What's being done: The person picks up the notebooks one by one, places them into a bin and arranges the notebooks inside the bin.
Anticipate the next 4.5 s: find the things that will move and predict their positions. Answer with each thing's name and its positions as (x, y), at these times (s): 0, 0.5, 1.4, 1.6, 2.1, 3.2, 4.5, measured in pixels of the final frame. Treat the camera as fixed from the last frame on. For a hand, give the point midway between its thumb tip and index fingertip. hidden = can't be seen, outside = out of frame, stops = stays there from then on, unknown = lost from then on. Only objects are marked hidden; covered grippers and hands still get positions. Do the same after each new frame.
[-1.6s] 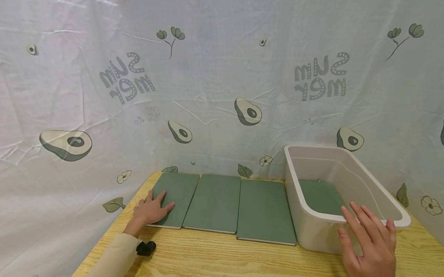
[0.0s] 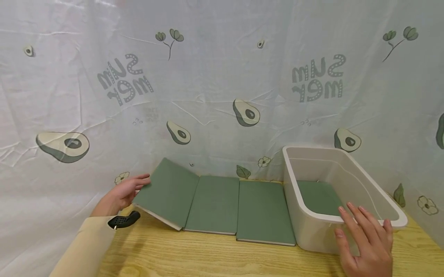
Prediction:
green notebook: (169, 193) (169, 193) (174, 188) (179, 184) (197, 177) (242, 166) (282, 168)
left hand: (146, 177) (149, 178) (154, 174) (158, 171) (175, 165) (213, 159) (250, 161)

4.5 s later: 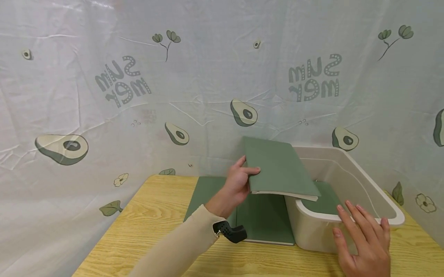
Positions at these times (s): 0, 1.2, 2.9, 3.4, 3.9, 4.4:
green notebook: (278, 168) (310, 178) hidden (318, 199) stops
left hand: (248, 161) (288, 164) unknown

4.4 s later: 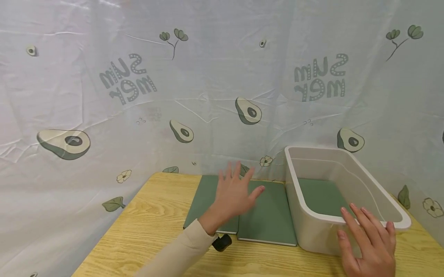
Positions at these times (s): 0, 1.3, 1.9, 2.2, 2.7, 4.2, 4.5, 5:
green notebook: (207, 199) (207, 199) (207, 199) (207, 199) (207, 199) (216, 201) stops
left hand: (254, 176) (202, 185) (203, 192) (203, 196) (202, 202) (189, 186) (189, 186) (196, 189)

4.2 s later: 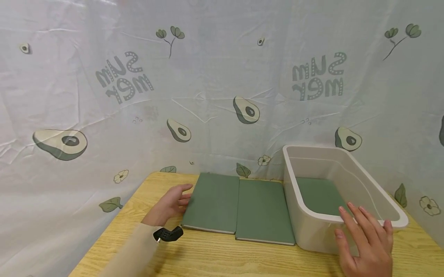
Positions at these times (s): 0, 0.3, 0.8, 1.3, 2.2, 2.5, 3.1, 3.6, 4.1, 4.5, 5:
green notebook: (213, 202) (214, 201) (214, 200) (214, 199) (225, 183) (234, 175) (246, 166) (260, 164) (274, 169) (285, 171) (301, 175)
left hand: (187, 186) (187, 186) (194, 188) (194, 188) (201, 174) (207, 169) (217, 161) (229, 158) (245, 161) (255, 162) (274, 163)

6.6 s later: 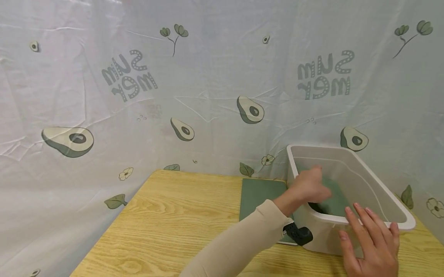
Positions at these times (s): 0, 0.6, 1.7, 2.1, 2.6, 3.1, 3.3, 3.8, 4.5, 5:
green notebook: (257, 195) (257, 195) (257, 195) (257, 195) (257, 195) (257, 195) (257, 195) (268, 212) (269, 206) (269, 205)
left hand: (320, 182) (333, 182) (261, 184) (249, 201) (250, 211) (246, 199) (241, 194) (230, 192) (246, 190) (248, 194)

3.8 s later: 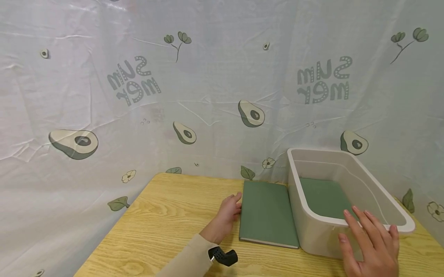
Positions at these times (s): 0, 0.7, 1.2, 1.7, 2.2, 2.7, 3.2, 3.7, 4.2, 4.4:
green notebook: (268, 213) (270, 208) (270, 207) (269, 207) (266, 200) (261, 188) (260, 172) (269, 156) (289, 164) (298, 169)
left hand: (232, 194) (247, 193) (249, 196) (247, 197) (243, 192) (238, 179) (237, 162) (242, 149) (262, 155) (270, 160)

